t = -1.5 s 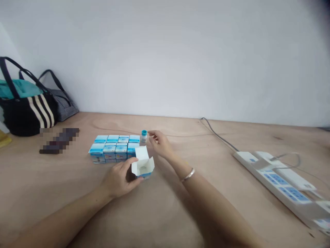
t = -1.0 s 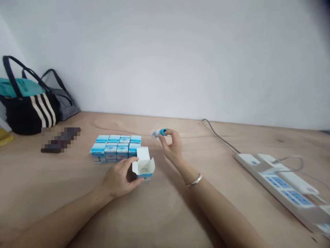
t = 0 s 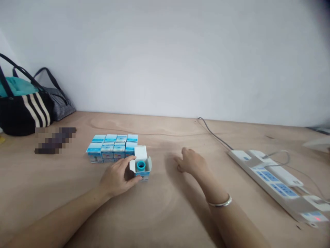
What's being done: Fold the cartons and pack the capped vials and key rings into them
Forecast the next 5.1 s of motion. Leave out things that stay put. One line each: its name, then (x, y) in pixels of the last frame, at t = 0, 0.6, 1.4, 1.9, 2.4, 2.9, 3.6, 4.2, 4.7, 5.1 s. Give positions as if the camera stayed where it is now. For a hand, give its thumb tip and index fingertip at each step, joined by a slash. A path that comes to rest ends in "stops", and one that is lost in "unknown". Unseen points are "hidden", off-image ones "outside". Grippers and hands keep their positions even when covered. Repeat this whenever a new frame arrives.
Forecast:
blue and white carton: (141, 169) (142, 169) (142, 169) (143, 169) (143, 169) (143, 169) (143, 147) (149, 142) (163, 133) (165, 130)
key ring with yellow tab: (176, 161) (172, 157) (149, 160) (147, 169) hidden hidden hidden hidden hidden hidden
blue and white carton: (107, 152) (107, 152) (107, 152) (107, 152) (107, 152) (107, 152) (108, 151) (114, 146) (133, 134) (134, 133)
blue and white carton: (119, 152) (119, 152) (119, 152) (119, 152) (119, 152) (119, 152) (119, 152) (123, 149) (142, 136) (142, 133)
blue and white carton: (130, 150) (130, 150) (130, 150) (130, 150) (130, 150) (130, 150) (130, 150) (133, 148) (150, 136) (150, 133)
blue and white carton: (98, 139) (98, 139) (98, 139) (98, 139) (98, 139) (98, 139) (98, 139) (103, 137) (125, 126) (126, 125)
blue and white carton: (110, 139) (110, 139) (110, 139) (110, 139) (110, 139) (110, 139) (110, 139) (113, 136) (134, 126) (134, 124)
blue and white carton: (121, 139) (121, 139) (121, 139) (121, 139) (121, 139) (121, 139) (121, 139) (124, 137) (142, 126) (142, 124)
blue and white carton: (133, 139) (133, 139) (133, 139) (133, 139) (133, 139) (133, 139) (133, 139) (135, 136) (150, 126) (151, 125)
left hand: (137, 175)/(135, 157) (138, 176)/(139, 166) (139, 176)/(140, 164) (138, 177)/(137, 164) (138, 177)/(136, 162) (138, 177)/(136, 164) (113, 154)/(109, 136) (118, 153)/(116, 137) (138, 139)/(136, 127) (138, 139)/(135, 123)
right hand: (174, 154)/(179, 153) (169, 157)/(172, 158) (148, 158)/(153, 162) (153, 158)/(153, 151) (148, 170)/(146, 165) (144, 179)/(144, 173) (146, 152)/(145, 141) (130, 154)/(130, 137) (147, 139)/(147, 127) (145, 139)/(147, 126)

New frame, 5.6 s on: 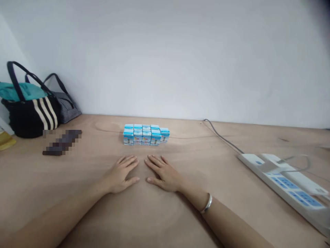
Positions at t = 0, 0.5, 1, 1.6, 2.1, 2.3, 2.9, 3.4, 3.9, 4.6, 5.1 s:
blue and white carton: (164, 135) (164, 135) (164, 134) (142, 161) (141, 167) (141, 168) (139, 166) (138, 167) (139, 166) (136, 165) (136, 162)
vial with blue cap: hidden hidden hidden hidden hidden (143, 162) hidden hidden (153, 159) (165, 143) (166, 143)
key ring with yellow tab: (155, 175) (155, 175) (155, 175) (155, 175) (155, 175) (155, 175) (155, 175) (155, 175) (155, 175) (155, 175) (178, 161)
left hand: (137, 178)/(140, 160) (137, 176)/(140, 160) (135, 171)/(137, 160) (136, 172)/(133, 147) (139, 175)/(134, 155) (139, 177)/(135, 157) (138, 174)/(136, 150) (139, 174)/(141, 155) (137, 173)/(138, 157) (134, 171)/(133, 153) (132, 166)/(132, 155)
right hand: (148, 178)/(144, 160) (148, 177)/(145, 160) (165, 138)/(165, 127) (141, 165)/(142, 151) (141, 157)/(142, 158) (148, 146)/(149, 142) (145, 165)/(143, 165) (148, 168)/(149, 169) (159, 159)/(162, 160) (161, 155)/(166, 152) (178, 157)/(178, 154)

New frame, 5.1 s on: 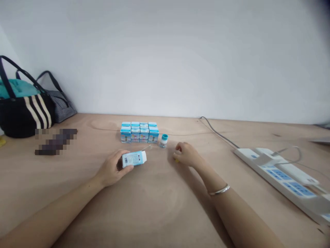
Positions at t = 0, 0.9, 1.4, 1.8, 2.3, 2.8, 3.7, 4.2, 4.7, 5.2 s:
blue and white carton: (134, 159) (135, 162) (139, 168) (137, 169) (126, 153) (104, 149) (101, 150) stops
blue and white carton: (126, 135) (126, 135) (126, 135) (126, 135) (126, 135) (126, 135) (128, 143) (139, 164) (141, 168) (140, 170)
left hand: (130, 164)/(130, 153) (127, 158)/(132, 151) (131, 174)/(137, 171) (133, 161)/(136, 157) (116, 149)/(116, 145) (104, 145)/(98, 147) (126, 145)/(126, 139) (135, 164)/(131, 154) (139, 177)/(137, 154) (140, 177)/(140, 159)
right hand: (176, 154)/(176, 151) (144, 168)/(141, 157) (148, 176)/(144, 174) (149, 159)/(149, 159) (151, 164)/(151, 152) (151, 165)/(149, 161) (150, 166)/(148, 160) (142, 162)/(143, 153) (152, 148)/(154, 145) (147, 162)/(152, 164)

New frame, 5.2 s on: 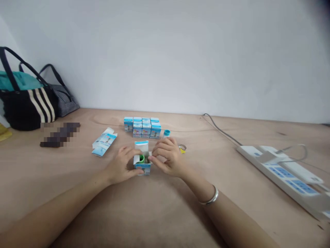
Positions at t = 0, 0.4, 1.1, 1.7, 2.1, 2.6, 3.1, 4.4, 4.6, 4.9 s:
blue and white carton: (142, 163) (139, 159) (137, 161) (138, 157) (140, 158) (140, 157) (140, 159) (140, 162) (140, 157) (141, 158)
vial with green cap: (141, 159) (145, 156) (167, 143) (171, 142) stops
key ring with yellow tab: hidden hidden (155, 167) (153, 164) (180, 148) (180, 146) stops
left hand: (142, 171)/(142, 154) (140, 165)/(139, 147) (138, 165)/(141, 149) (135, 157)/(136, 149) (136, 164)/(137, 156) (135, 160)/(134, 147) (136, 154)/(138, 149) (134, 156)/(134, 159) (131, 157)/(136, 160) (136, 161)/(141, 159)
right hand: (150, 156)/(154, 159) (149, 160)/(146, 161) (172, 141)/(174, 144) (157, 172)/(161, 172) (181, 150)/(185, 154) (173, 137)/(174, 139) (144, 166)/(141, 152) (149, 156)/(149, 159) (150, 160)/(148, 166) (148, 161)/(147, 156)

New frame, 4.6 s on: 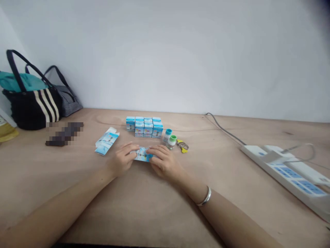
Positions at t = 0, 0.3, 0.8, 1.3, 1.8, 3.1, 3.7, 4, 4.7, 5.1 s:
blue and white carton: (143, 155) (144, 156) (113, 140) (114, 140) stops
blue and white carton: (139, 129) (139, 129) (139, 129) (139, 129) (141, 131) (148, 156) (147, 158) (146, 157) (142, 160) (142, 161)
vial with pink cap: hidden hidden hidden hidden hidden (148, 152) (147, 151) (146, 152) (148, 158) (161, 143)
left hand: (133, 156)/(138, 159) (138, 160)/(143, 158) (108, 136)/(107, 131) (133, 135)/(135, 122) (140, 134)/(140, 128) (146, 161)/(142, 143) (143, 161)/(143, 146) (143, 160)/(143, 152) (143, 162)/(148, 158) (143, 161)/(149, 155)
right hand: (152, 159)/(150, 165) (150, 160)/(149, 155) (152, 160)/(149, 151) (150, 162)/(148, 157) (150, 163)/(148, 157) (152, 141)/(153, 135) (153, 151)/(148, 149) (152, 153)/(147, 150) (153, 162)/(152, 163) (164, 139)/(163, 139)

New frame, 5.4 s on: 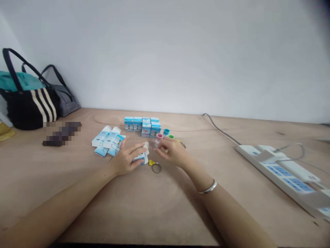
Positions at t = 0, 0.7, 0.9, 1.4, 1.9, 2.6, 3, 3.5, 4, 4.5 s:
blue and white carton: (140, 158) (142, 156) (145, 158) (141, 159) (144, 160) (144, 156) (138, 149) (105, 138) (107, 141) (110, 144)
blue and white carton: (129, 123) (129, 123) (129, 123) (129, 123) (129, 123) (129, 123) (129, 123) (129, 123) (137, 137) (146, 154)
key ring with yellow tab: (155, 166) (174, 149) stops
left hand: (142, 160)/(147, 150) (137, 161)/(144, 152) (139, 161)/(145, 149) (137, 156)/(142, 149) (132, 156)/(141, 148) (137, 153)/(143, 148) (129, 145)/(132, 142) (109, 133)/(106, 127) unknown
right hand: (156, 149)/(159, 149) (174, 147)/(178, 149) (157, 146)/(158, 142) (146, 164)/(143, 156) (149, 165)/(149, 162) (155, 152)/(154, 151) (153, 156)/(154, 144) (152, 162)/(150, 153) (151, 162)/(151, 160) (146, 165)/(150, 141)

